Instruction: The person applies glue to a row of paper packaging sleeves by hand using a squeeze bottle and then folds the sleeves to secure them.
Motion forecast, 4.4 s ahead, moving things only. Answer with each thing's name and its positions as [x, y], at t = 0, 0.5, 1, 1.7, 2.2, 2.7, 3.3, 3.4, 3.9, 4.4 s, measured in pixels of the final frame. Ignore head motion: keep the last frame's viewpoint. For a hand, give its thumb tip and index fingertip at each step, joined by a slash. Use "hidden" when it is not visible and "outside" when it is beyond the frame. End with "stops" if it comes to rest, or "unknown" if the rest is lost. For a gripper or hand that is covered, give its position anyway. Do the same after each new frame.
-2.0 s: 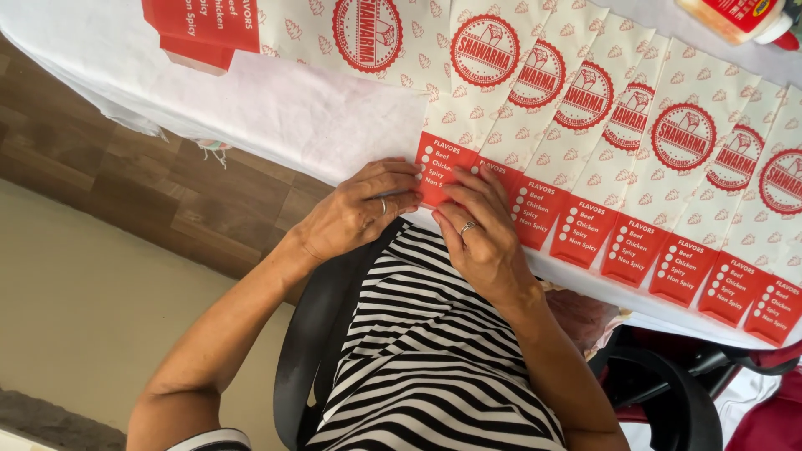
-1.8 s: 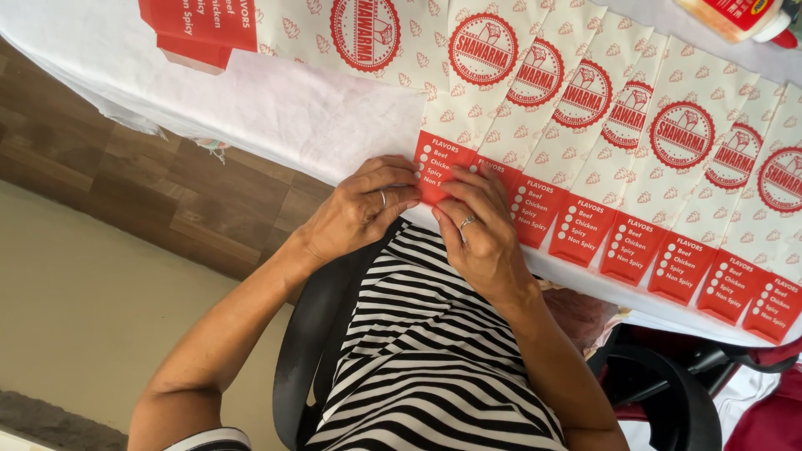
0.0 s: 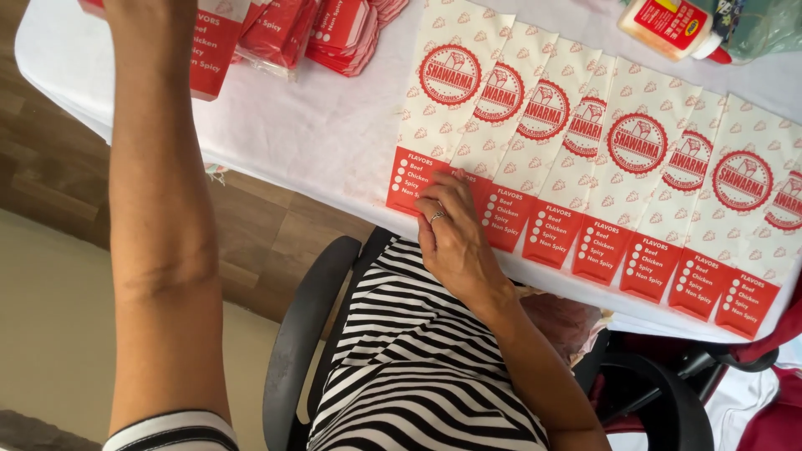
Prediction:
white glue squeeze bottle with red tip: [670, 24] [670, 24] [681, 19] [694, 13] outside outside outside outside outside outside
right hand: [420, 213]/[415, 204] [420, 211]/[414, 202] [569, 235]/[578, 222] [682, 41]/outside outside outside outside outside [799, 374]/outside outside

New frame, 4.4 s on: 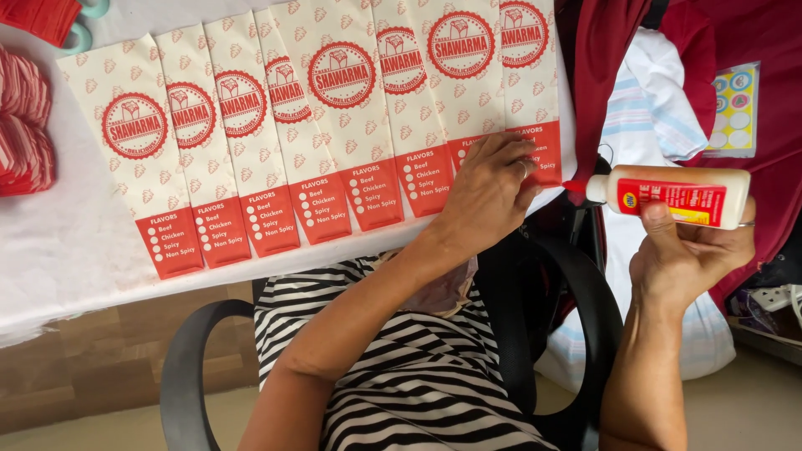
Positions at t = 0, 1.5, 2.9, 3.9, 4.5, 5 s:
white glue squeeze bottle with red tip: [673, 197] [590, 193] [612, 198] [577, 202] [609, 208] [500, 210]
left hand: [538, 184]/[532, 167] [483, 201]/[472, 188] [456, 181]/[467, 179] [448, 187]/[469, 186] [442, 176]/[462, 179] [426, 222]/[417, 198]
right hand: [652, 203]/[694, 196] [582, 204]/[626, 191] [611, 202]/[639, 194] [578, 203]/[622, 189] [609, 205]/[641, 196] [507, 215]/[544, 204]

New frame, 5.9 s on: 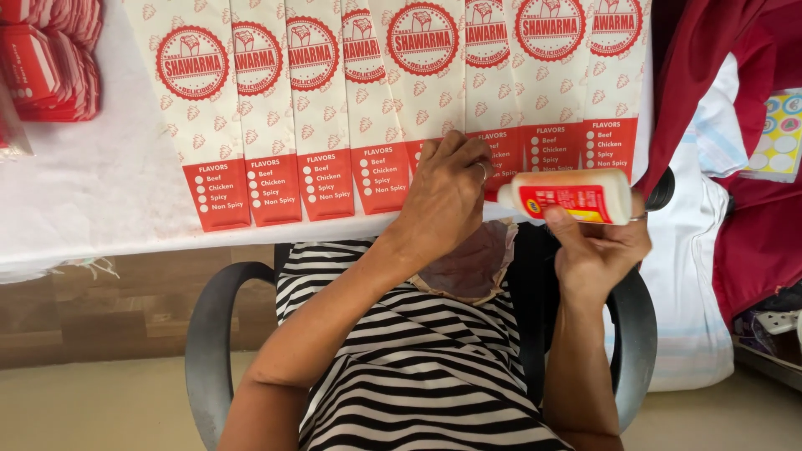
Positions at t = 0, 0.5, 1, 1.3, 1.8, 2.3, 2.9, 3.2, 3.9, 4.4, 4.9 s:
white glue squeeze bottle with red tip: [566, 198] [641, 204] [521, 195] [522, 194] [505, 194] [554, 196] [431, 195] [498, 190] [495, 194] [405, 191] [425, 188]
left hand: [470, 179]/[482, 178] [459, 169]/[472, 174] [432, 218]/[437, 188] [436, 219]/[439, 186] [424, 183]/[440, 183] [404, 184]/[408, 179] [381, 229]/[377, 199] [382, 212]/[380, 194] [355, 193]/[375, 192] [321, 223]/[310, 212] [322, 220]/[315, 202]
right hand: [552, 208]/[593, 196] [622, 211]/[657, 192] [504, 212]/[542, 187] [504, 209]/[543, 184] [494, 212]/[531, 188] [540, 209]/[582, 180] [421, 217]/[452, 188] [483, 206]/[520, 178] [480, 208]/[519, 180] [395, 211]/[424, 177] [412, 209]/[442, 177]

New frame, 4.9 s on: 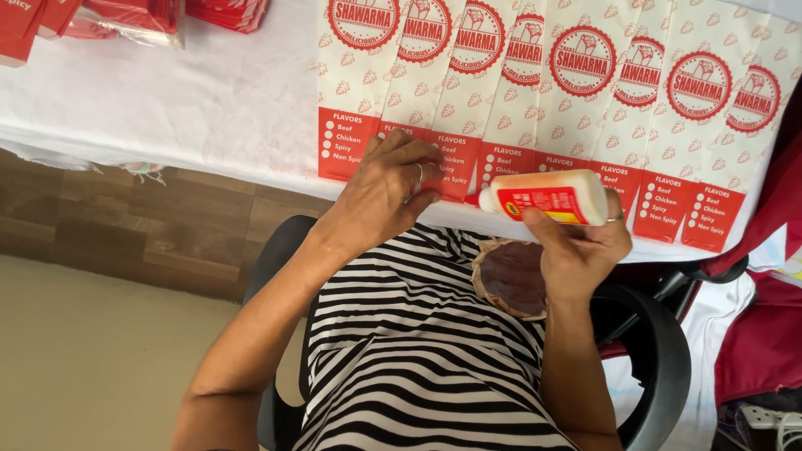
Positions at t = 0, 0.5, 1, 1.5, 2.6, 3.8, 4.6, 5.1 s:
white glue squeeze bottle with red tip: [545, 198] [488, 192] [532, 192] [425, 172] [499, 185] [412, 162] [373, 151] [353, 37]
left hand: [436, 199]/[438, 180] [422, 178]/[437, 181] [387, 175]/[393, 170] [378, 207]/[382, 180] [360, 172]/[375, 170] [335, 180]/[337, 158] [305, 172]/[337, 156] [312, 179]/[332, 156]
right hand: [525, 214]/[567, 193] [477, 208]/[510, 187] [517, 205]/[565, 177] [418, 195]/[447, 167] [481, 200]/[521, 170] [403, 186]/[431, 157] [369, 177]/[398, 147] [344, 40]/[362, 19]

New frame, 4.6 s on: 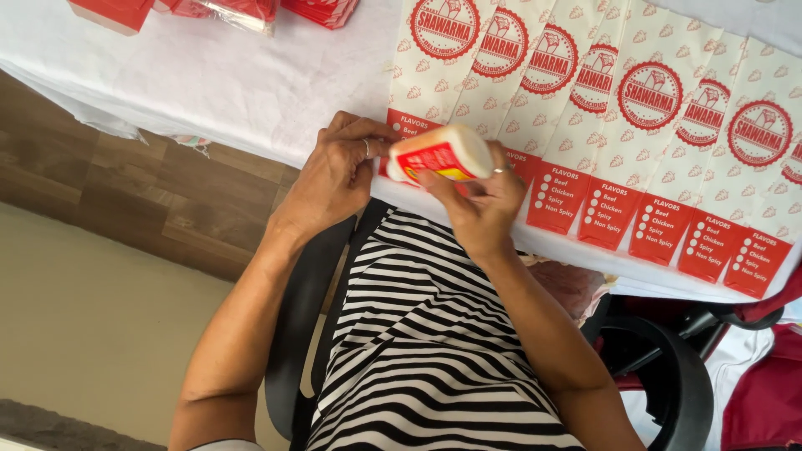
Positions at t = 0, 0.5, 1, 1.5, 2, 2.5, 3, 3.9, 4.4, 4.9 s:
white glue squeeze bottle with red tip: [437, 157] [443, 46] [341, 74] stops
red and white shawarma paper sleeve: [783, 190] [783, 190] [783, 190] [783, 190] [789, 192] [783, 195] [788, 200] outside stops
red and white shawarma paper sleeve: [742, 172] [742, 172] [742, 172] [742, 172] [742, 172] [742, 172] [742, 172] [742, 172] [757, 177] [753, 179]
left hand: [369, 168]/[403, 157] [374, 176]/[399, 156] [476, 226]/[487, 223] [712, 281]/[739, 280] [740, 287]/[744, 279] [738, 274]/[730, 280] [723, 266]/[751, 269] [701, 283]/[759, 275] [700, 276]/[708, 264] [697, 267]/[686, 262]
right hand: [429, 181]/[462, 156] [432, 48]/[451, 30] [384, 72]/[423, 15] outside [801, 309]/[797, 296] [794, 290]/[794, 289] [783, 277]/outside outside [730, 283]/[743, 271] [744, 276]/[744, 280]

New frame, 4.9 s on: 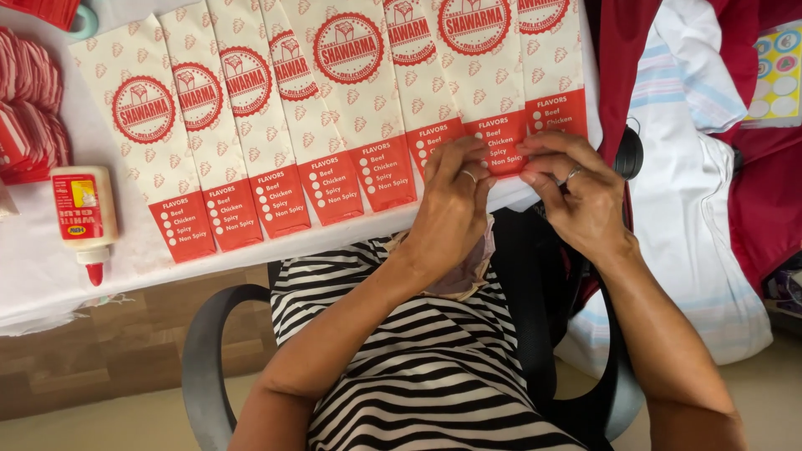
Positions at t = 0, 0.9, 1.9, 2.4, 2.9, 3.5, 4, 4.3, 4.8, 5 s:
red and white shawarma paper sleeve: [420, 75] [420, 75] [422, 84] [422, 86] [422, 89] [411, 89] stops
left hand: [491, 174]/[484, 174] [497, 169]/[489, 164] [432, 196]/[430, 195] [436, 188]/[426, 189] [452, 185]/[431, 179] [377, 209]/[374, 192] [372, 215]/[370, 210] [373, 203]/[369, 209] [370, 206]/[353, 196] [374, 196]/[362, 186]
right hand: [519, 163]/[524, 165] [514, 155]/[522, 149] [460, 188]/[458, 184] [448, 175]/[460, 162] [455, 171]/[456, 163] [423, 190]/[412, 181] [396, 206]/[394, 199] [394, 193]/[399, 193] [393, 185]/[392, 178] [397, 184]/[390, 174]

